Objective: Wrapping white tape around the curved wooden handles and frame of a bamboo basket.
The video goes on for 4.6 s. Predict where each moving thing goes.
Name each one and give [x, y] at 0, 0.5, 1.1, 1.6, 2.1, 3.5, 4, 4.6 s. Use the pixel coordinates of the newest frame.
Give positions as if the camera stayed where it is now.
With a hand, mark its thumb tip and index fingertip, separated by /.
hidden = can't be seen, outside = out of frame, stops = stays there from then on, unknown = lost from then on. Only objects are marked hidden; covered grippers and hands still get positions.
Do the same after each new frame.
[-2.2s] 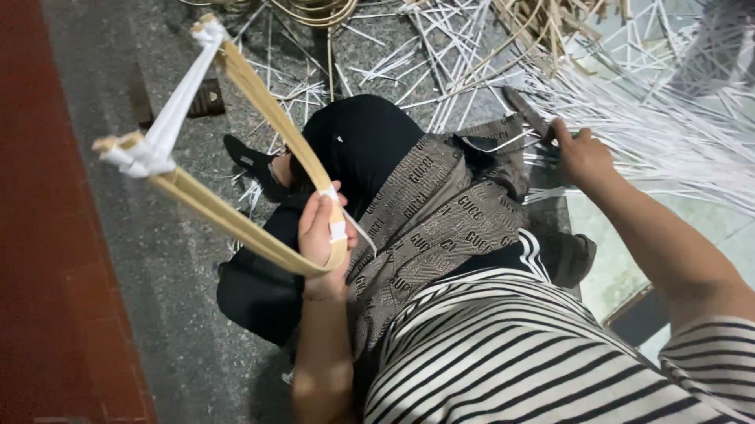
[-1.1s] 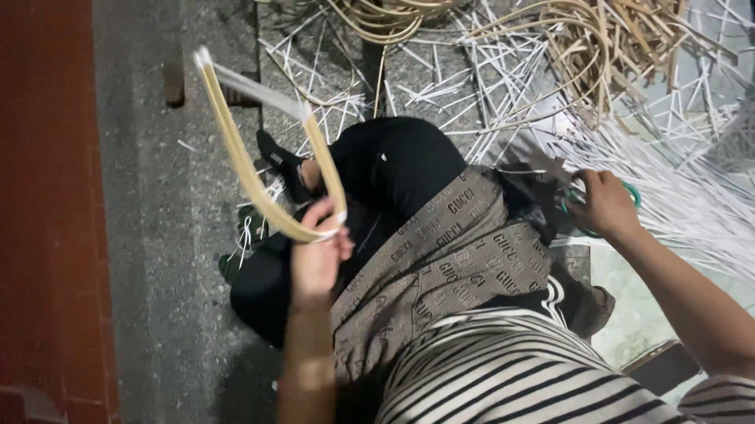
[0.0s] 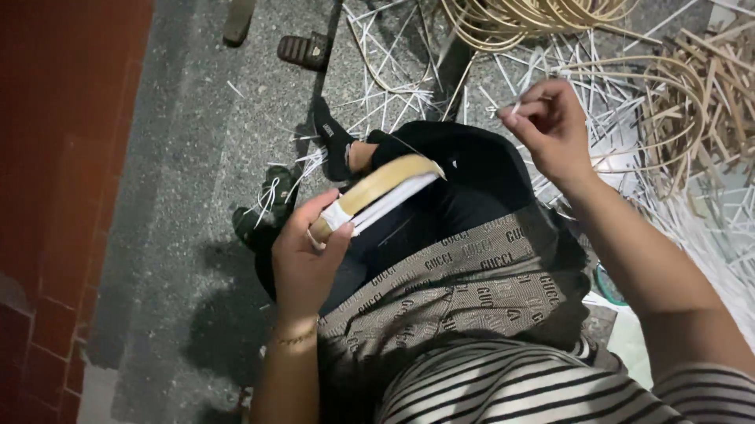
U-shaped bamboo handle with white crossbar: [380, 194] [373, 227] [365, 240] [363, 242] [389, 239] [383, 234] [373, 239] [376, 234]
white tape strip: [521, 94] [403, 150] [415, 308] [434, 289] [366, 201] [365, 188] [396, 219] [374, 252]
left hand: [346, 225]/[333, 196] [344, 248]/[334, 224] [362, 249]/[343, 229] [353, 252]/[349, 234] [369, 255]/[360, 238] [365, 253]/[358, 235] stops
right hand: [509, 118]/[519, 104] [405, 171]/[398, 163] [382, 257]/[387, 259] [382, 250]/[379, 241] [381, 225]/[384, 226] [383, 210]/[386, 206] [377, 248]/[388, 241] [398, 251]/[384, 245]

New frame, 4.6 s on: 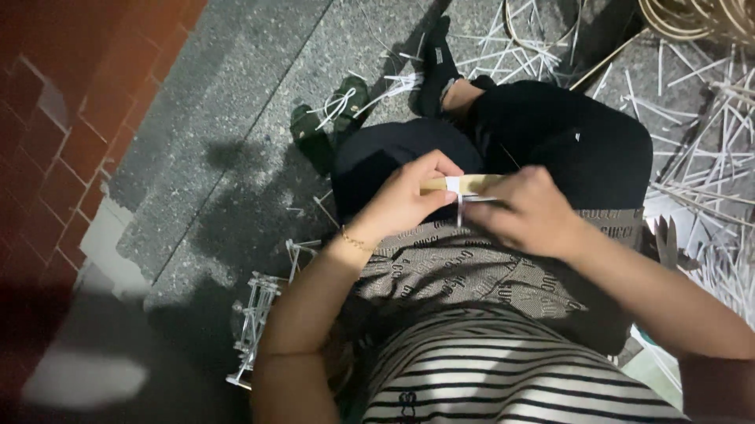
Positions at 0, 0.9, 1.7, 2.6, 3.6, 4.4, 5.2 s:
U-shaped bamboo handle with white crossbar: [470, 186] [459, 140] [568, 180] [573, 165] [604, 202] [589, 200] [431, 98]
green-handled scissors: [663, 271] [663, 271] [663, 271] [663, 271] [663, 271] [663, 271] [685, 305]
white tape strip: [459, 203] [393, 117] [486, 169] [485, 172] [492, 175] [476, 180] [496, 208]
left hand: [453, 196]/[455, 180] [386, 128]/[393, 108] [447, 180]/[468, 191] [459, 181]/[480, 190] [467, 181]/[482, 174] [462, 179]/[474, 176] [507, 170]/[518, 169]
right hand: [484, 213]/[474, 200] [591, 97]/[581, 93] [494, 171]/[494, 164] [486, 184]/[490, 178] [479, 202]/[480, 199] [487, 212]/[490, 212] [639, 329]/[667, 303]

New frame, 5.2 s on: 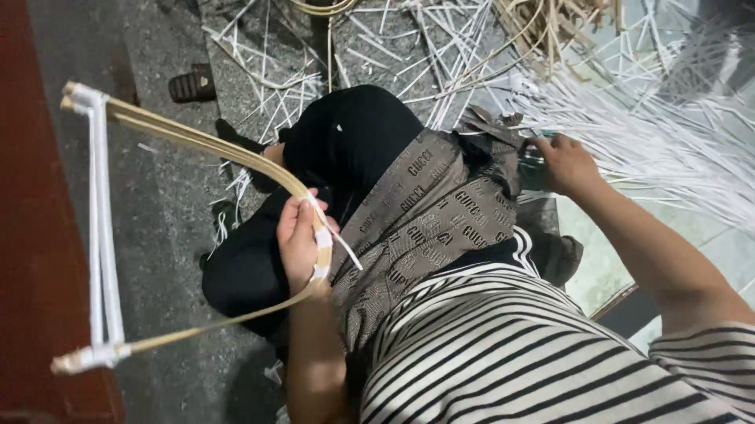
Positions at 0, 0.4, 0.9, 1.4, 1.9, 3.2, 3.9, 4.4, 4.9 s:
U-shaped bamboo handle with white crossbar: [195, 230] [220, 262] [244, 223] [308, 139] [343, 183] [243, 332] hidden hidden hidden
U-shaped bamboo handle with white crossbar: hidden hidden hidden hidden hidden hidden [470, 22] [408, 45] [361, 193]
green-handled scissors: [517, 141] [529, 133] [411, 216] [478, 145] [459, 134] stops
white tape strip: [330, 230] [350, 234] [360, 215] [315, 203] [318, 258] hidden hidden hidden hidden
left hand: [305, 204]/[314, 194] [314, 200]/[324, 194] [325, 198]/[333, 194] [314, 203]/[320, 198] [291, 224]/[283, 217] [241, 368]/[243, 366] [179, 312]/[175, 315] [227, 214]/[244, 198] [331, 220]/[318, 208]
right hand: [538, 173]/[530, 139] [549, 149]/[553, 120] [434, 227]/[424, 186] [481, 154]/[480, 129] [388, 172]/[376, 130] [431, 85]/[432, 94] [408, 74]/[428, 64] [427, 125]/[426, 118] [397, 197]/[402, 152]

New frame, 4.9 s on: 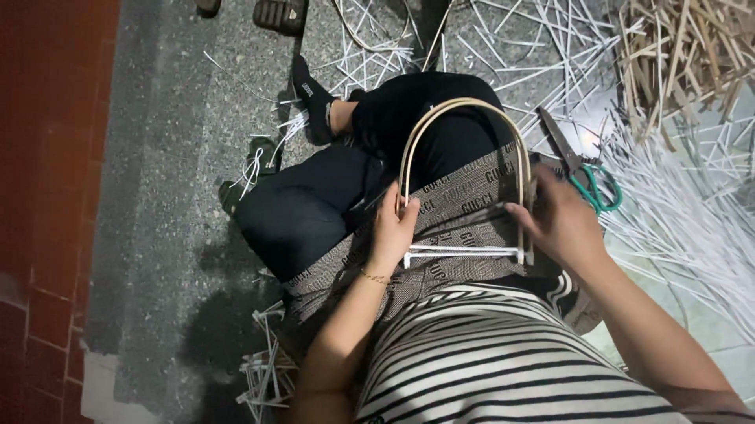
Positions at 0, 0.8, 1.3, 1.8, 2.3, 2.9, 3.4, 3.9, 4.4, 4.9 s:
U-shaped bamboo handle with white crossbar: [465, 188] [469, 164] [466, 168] [468, 164] [465, 165] [468, 163] [463, 161] [459, 152] [351, 146] [366, 179]
left hand: [416, 201]/[405, 184] [391, 192]/[408, 186] [406, 197]/[410, 183] [407, 197]/[409, 180] [407, 198]/[406, 179] [409, 192]/[412, 177] [405, 188]/[407, 172] [398, 186]/[398, 169] [307, 207]/[302, 192] [308, 212]/[302, 200]
right hand: [511, 209]/[535, 166] [527, 158]/[525, 151] [519, 162]/[521, 161] [519, 156]/[520, 159] [518, 156]/[519, 154] [522, 156]/[524, 155] [517, 151]/[517, 149] [510, 153]/[506, 153] [398, 151]/[391, 139] [411, 178]/[406, 158]

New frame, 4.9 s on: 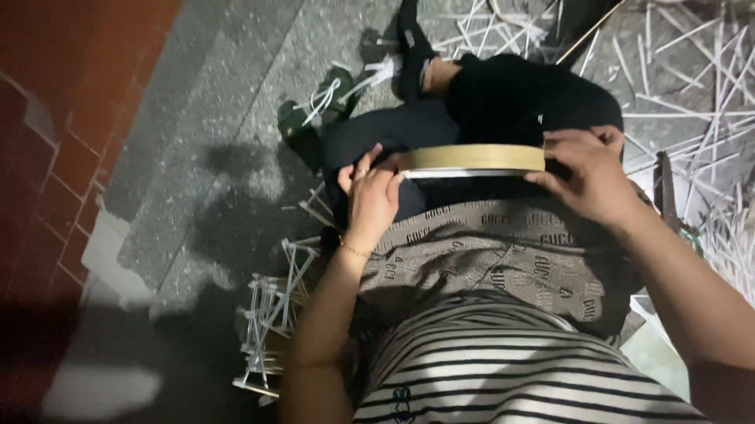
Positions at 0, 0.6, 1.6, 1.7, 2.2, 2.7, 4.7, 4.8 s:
U-shaped bamboo handle with white crossbar: [472, 160] [501, 163] [491, 162] [491, 162] [491, 162] [491, 162] [491, 162] [501, 155]
green-handled scissors: [670, 218] [670, 218] [670, 218] [670, 218] [683, 237] [712, 313] outside outside
long white tape strip: hidden hidden outside outside outside [571, 274] hidden outside
left hand: [399, 172]/[398, 156] [482, 157]/[494, 135] [745, 258]/outside outside outside [630, 215]/[629, 217] [436, 132]/[443, 118] [483, 168]/[486, 150]
right hand: [531, 183]/[538, 159] [568, 194]/[584, 160] outside outside [666, 268]/[691, 231] [645, 307]/[663, 259] unknown

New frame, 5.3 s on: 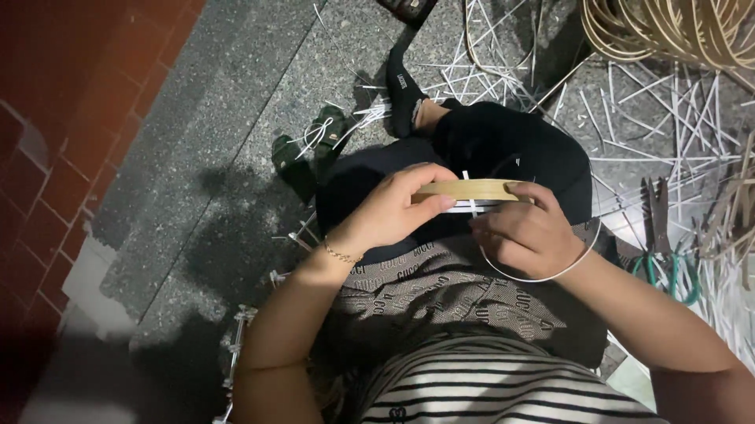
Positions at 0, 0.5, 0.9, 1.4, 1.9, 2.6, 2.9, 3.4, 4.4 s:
U-shaped bamboo handle with white crossbar: [470, 194] [468, 193] [487, 204] [467, 201] [475, 199] [475, 206] [478, 201] [475, 208] [475, 207]
long white tape strip: [507, 273] [522, 267] [476, 144] [433, 154] [497, 272] [524, 101] [556, 158] [518, 245] [484, 120]
left hand: [453, 203]/[454, 187] [457, 201]/[464, 175] [470, 212]/[475, 196] [460, 209]/[466, 189] [467, 209]/[472, 192] [467, 217]/[472, 194] stops
right hand: [484, 234]/[488, 239] [478, 224]/[485, 226] [474, 154]/[487, 165] [496, 195]/[500, 188] [492, 234]/[492, 229] [591, 111]/[576, 111] [682, 131]/[636, 136] [498, 236]/[492, 229] [488, 231]/[473, 233]

